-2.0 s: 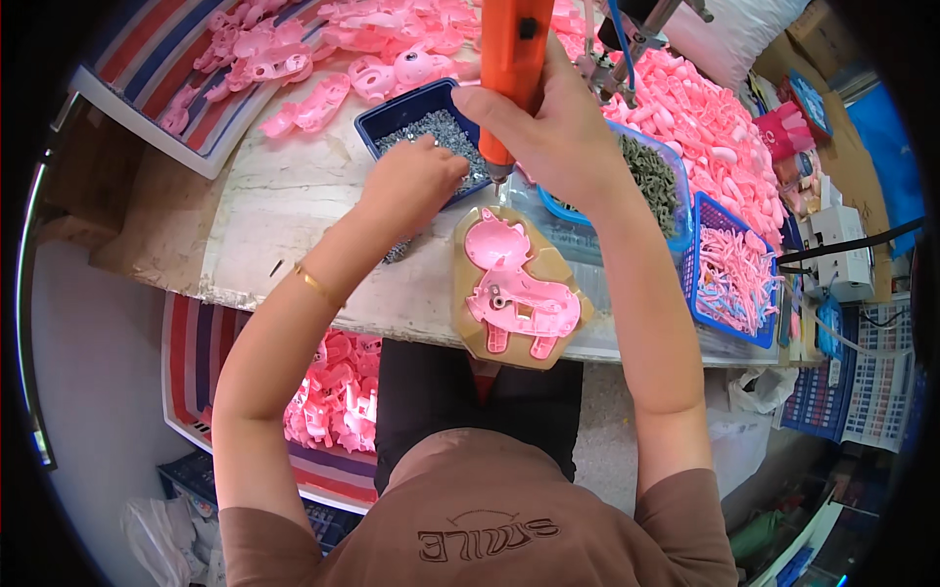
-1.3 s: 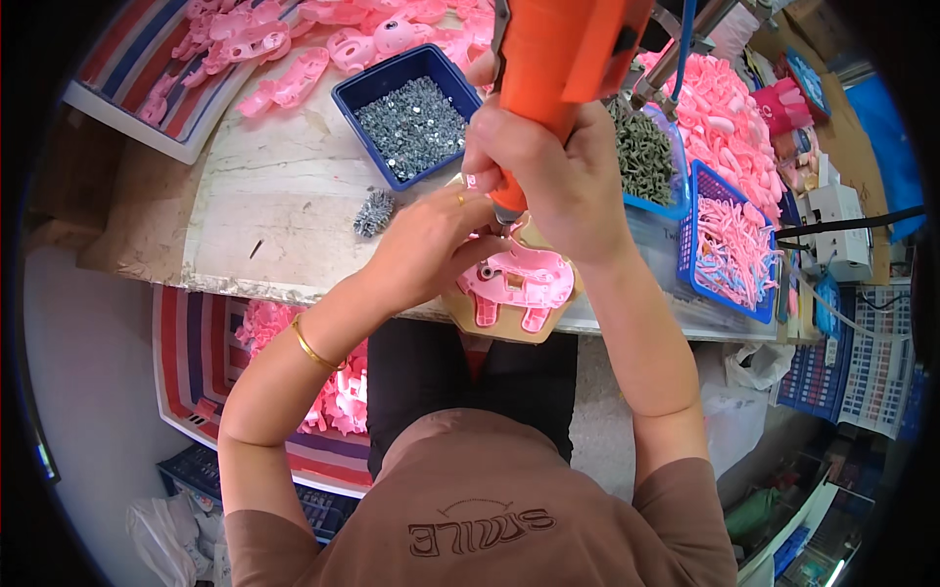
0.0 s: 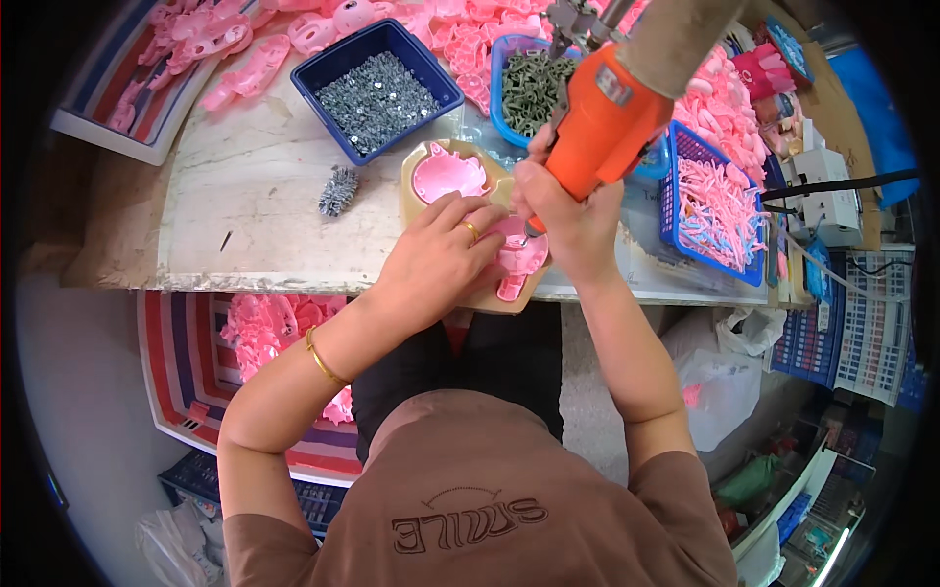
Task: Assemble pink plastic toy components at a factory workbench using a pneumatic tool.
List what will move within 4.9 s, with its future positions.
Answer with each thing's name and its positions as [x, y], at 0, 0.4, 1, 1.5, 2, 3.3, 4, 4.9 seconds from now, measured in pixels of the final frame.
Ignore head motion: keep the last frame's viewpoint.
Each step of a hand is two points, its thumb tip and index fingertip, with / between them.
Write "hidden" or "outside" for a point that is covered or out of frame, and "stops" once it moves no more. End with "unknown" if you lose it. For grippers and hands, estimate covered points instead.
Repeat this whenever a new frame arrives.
orange electric screwdriver: [609, 117] [446, 23] stops
black pneumatic tool with blue hose: [583, 21] [589, 15] [597, 7] [551, 121] [618, 11] outside stops
small pink toy leg: hidden hidden hidden hidden hidden hidden [569, 189] [461, 251]
left hand: [494, 269]/[491, 244] [459, 271]/[461, 238] [471, 284]/[482, 243] [476, 286]/[488, 241] [462, 282]/[463, 257] [443, 328]/[450, 286] [549, 251]/[587, 216] [460, 306]/[475, 267]
right hand: [520, 168]/[533, 143] [435, 51]/outside unknown

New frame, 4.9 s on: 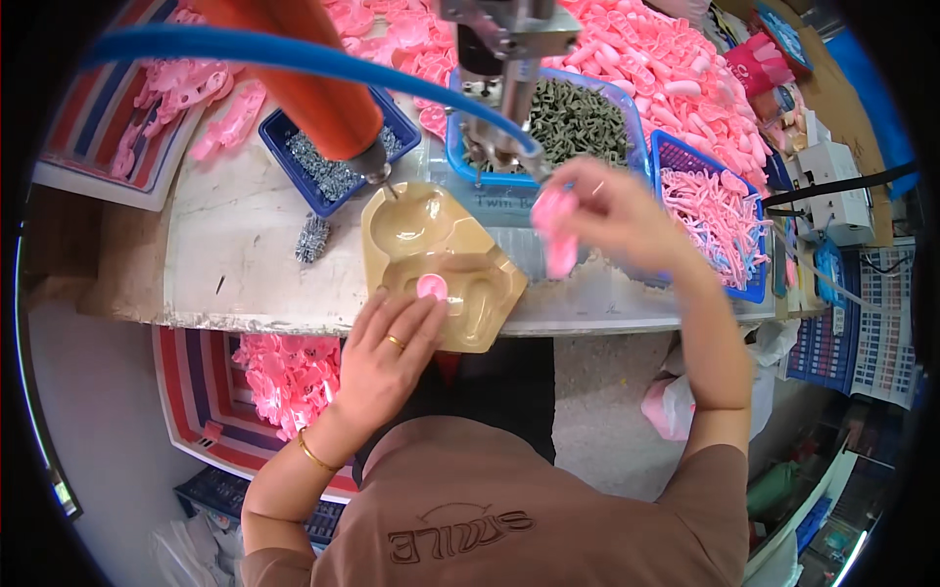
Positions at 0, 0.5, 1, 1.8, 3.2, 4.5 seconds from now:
pink toy body shell: [229, 122] [229, 122] [239, 117] [436, 274] [451, 264] [454, 276]
small pink toy leg: [432, 289] [425, 302] [427, 321] stops
small pink toy leg: [557, 232] [478, 311] [486, 312] [479, 326] stops
left hand: [436, 342]/[446, 305] [418, 325]/[418, 285] [250, 146]/[249, 140] [400, 332]/[423, 297] [467, 316]/[463, 255] [485, 227]/[487, 227]
right hand: [559, 208]/[554, 189] [488, 314]/[487, 279] [511, 297]/[512, 276] [552, 266]/[551, 252] [518, 284]/[515, 252] [503, 263]/[511, 246]

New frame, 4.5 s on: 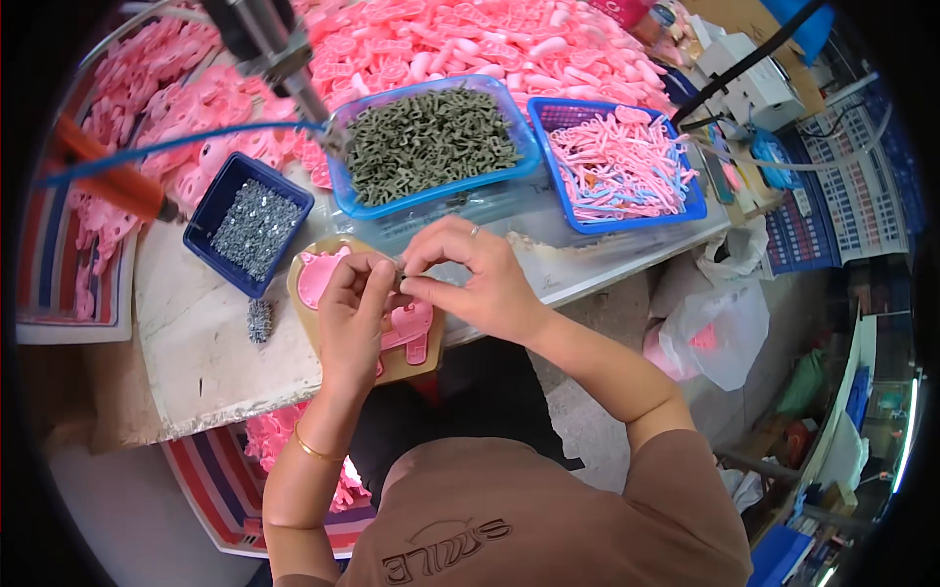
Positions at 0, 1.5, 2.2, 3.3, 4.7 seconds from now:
pink toy body shell: [385, 314] [385, 314] [385, 314] [356, 318] [278, 353]
small grey-green plastic lever: [399, 274] [396, 294] [387, 316] hidden [356, 329]
thin pink plastic rod: hidden [417, 275] [401, 309] hidden [290, 355]
left hand: [385, 263]/[390, 261] [378, 277]/[392, 276] [373, 296]/[388, 288] [370, 360]/[368, 330] [274, 296]/[269, 287]
right hand: [411, 288]/[409, 270] [446, 263]/[458, 247] [419, 318]/[403, 297] [384, 321]/[362, 310] [171, 274]/[158, 197]

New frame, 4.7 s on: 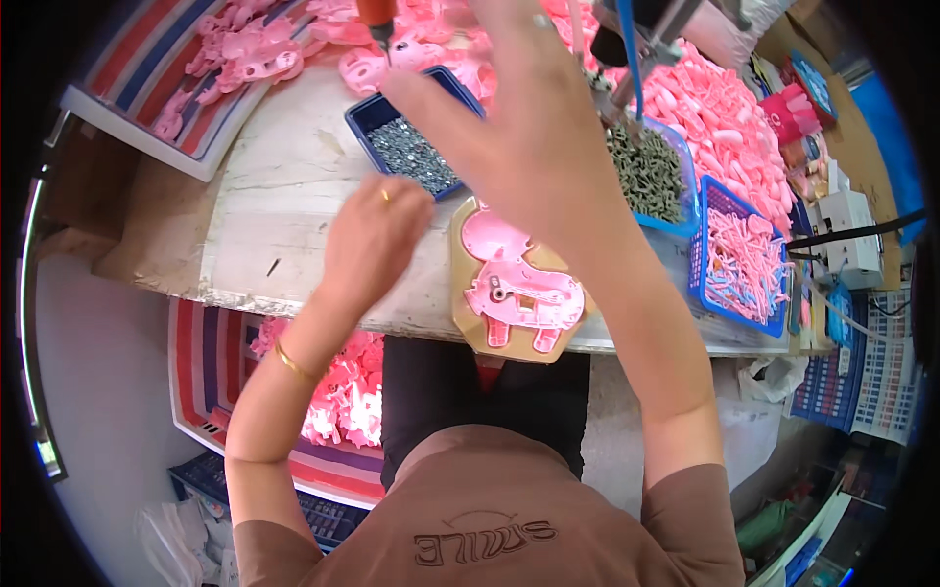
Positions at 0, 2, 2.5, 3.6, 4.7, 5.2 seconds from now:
orange electric screwdriver: [378, 12] [687, 175] [712, 183] [658, 174] [525, 106] [308, 40]
pink toy body shell: [515, 283] [536, 281] [540, 283] [538, 284] [539, 292] [524, 282]
left hand: [428, 217]/[429, 206] [559, 316]/[566, 277] [559, 316]/[555, 302] [540, 321]/[545, 283] [527, 321]/[532, 288] [501, 328]/[507, 296]
right hand: [425, 126]/[460, 43] [589, 233]/[591, 182] [603, 251]/[600, 185] [577, 228]/[578, 189] [530, 199]/[534, 123] unknown

